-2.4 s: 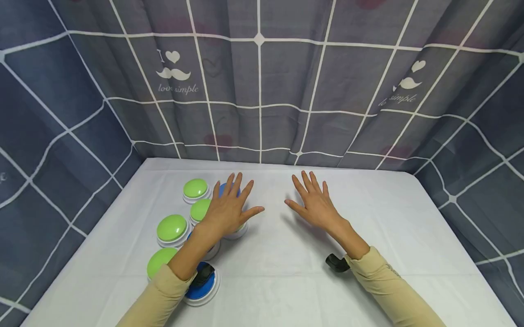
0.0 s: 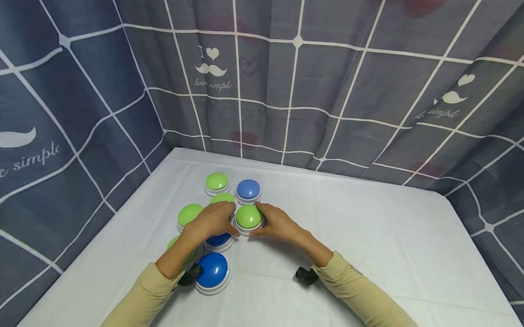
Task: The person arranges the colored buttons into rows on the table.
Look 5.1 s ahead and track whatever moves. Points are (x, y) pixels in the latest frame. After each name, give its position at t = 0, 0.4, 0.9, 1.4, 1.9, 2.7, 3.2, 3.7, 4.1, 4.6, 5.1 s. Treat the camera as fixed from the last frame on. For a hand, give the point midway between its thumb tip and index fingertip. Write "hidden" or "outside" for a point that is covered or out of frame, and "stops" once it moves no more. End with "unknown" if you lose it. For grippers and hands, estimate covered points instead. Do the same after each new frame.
green push button with white base: (248, 217) (249, 217) (249, 218) (250, 215) (254, 207) (277, 193) (291, 189) (294, 193) stops
left hand: (234, 228) (236, 230) (237, 228) (241, 224) (245, 212) (271, 195) (286, 190) (290, 196) (293, 201) (291, 199) (289, 198)
right hand: (248, 222) (248, 222) (247, 224) (250, 218) (255, 210) (279, 195) (295, 191) (298, 196) stops

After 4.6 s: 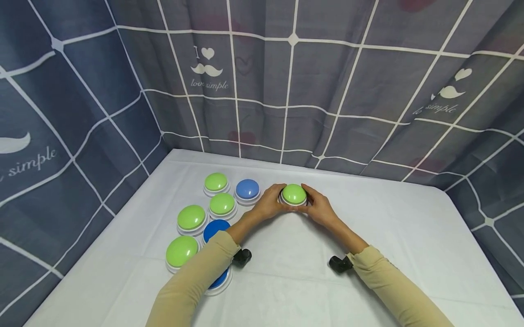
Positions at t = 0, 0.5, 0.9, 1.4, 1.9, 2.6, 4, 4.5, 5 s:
light blue push button with white base: (247, 191) (247, 191) (247, 191) (247, 191) (247, 191) (246, 190) (282, 181) (309, 185) (322, 188)
left hand: (290, 198) (289, 197) (280, 187) (254, 181) (242, 187) (242, 192) (278, 182) (306, 186) (319, 192)
right hand: (298, 197) (297, 197) (292, 189) (270, 179) (253, 186) (251, 192) (288, 182) (317, 186) (329, 190)

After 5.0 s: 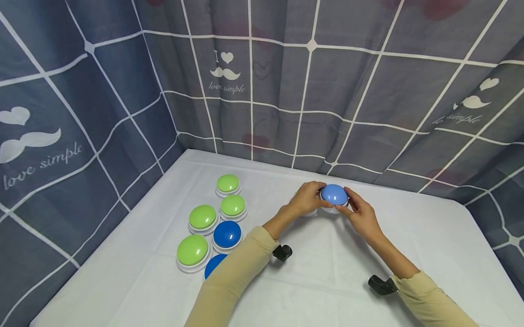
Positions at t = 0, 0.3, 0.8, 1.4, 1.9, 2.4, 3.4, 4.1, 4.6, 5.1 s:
light blue push button with white base: (334, 195) (336, 199) (336, 204) stops
left hand: (331, 198) (333, 202) (333, 207) (332, 210) (332, 210) (333, 207) (303, 205) (256, 228) (222, 256) (209, 278)
right hand: (342, 198) (344, 201) (345, 205) (343, 209) (342, 209) (339, 207) (315, 201) (284, 215) (259, 238) (241, 264)

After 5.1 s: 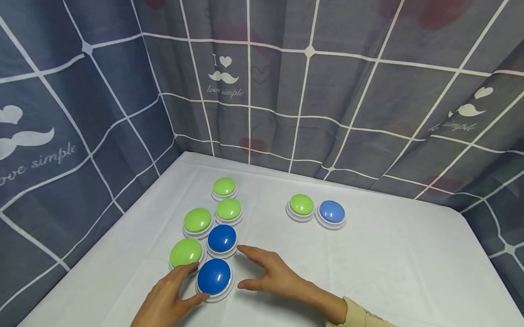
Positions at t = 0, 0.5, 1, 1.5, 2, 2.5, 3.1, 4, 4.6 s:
dark blue push button with white base: (214, 278) (214, 278) (214, 278) (216, 273) (224, 269) (257, 237) (317, 210) (361, 208) (365, 214)
left hand: (202, 284) (203, 293) (203, 294) (204, 290) (211, 281) (245, 244) (308, 215) (354, 212) (357, 215)
right hand: (235, 269) (229, 283) (224, 282) (219, 278) (225, 272) (259, 240) (324, 216) (370, 214) (373, 219)

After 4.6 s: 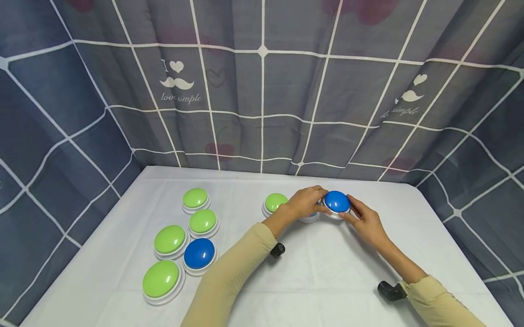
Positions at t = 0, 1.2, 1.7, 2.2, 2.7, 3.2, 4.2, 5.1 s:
left hand: (330, 205) (328, 212) (320, 199) (284, 196) (229, 218) (190, 253) (186, 264) (193, 260)
right hand: (344, 206) (343, 212) (341, 205) (302, 198) (256, 214) (223, 242) (203, 255) (205, 250)

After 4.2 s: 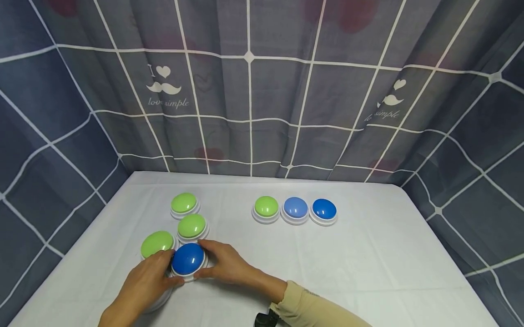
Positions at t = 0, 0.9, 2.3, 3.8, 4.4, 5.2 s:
dark blue push button with white base: (188, 260) (193, 256) (275, 221) (354, 213) stops
left hand: (175, 271) (182, 266) (266, 228) (350, 215) stops
right hand: (192, 261) (194, 256) (279, 223) (361, 215) stops

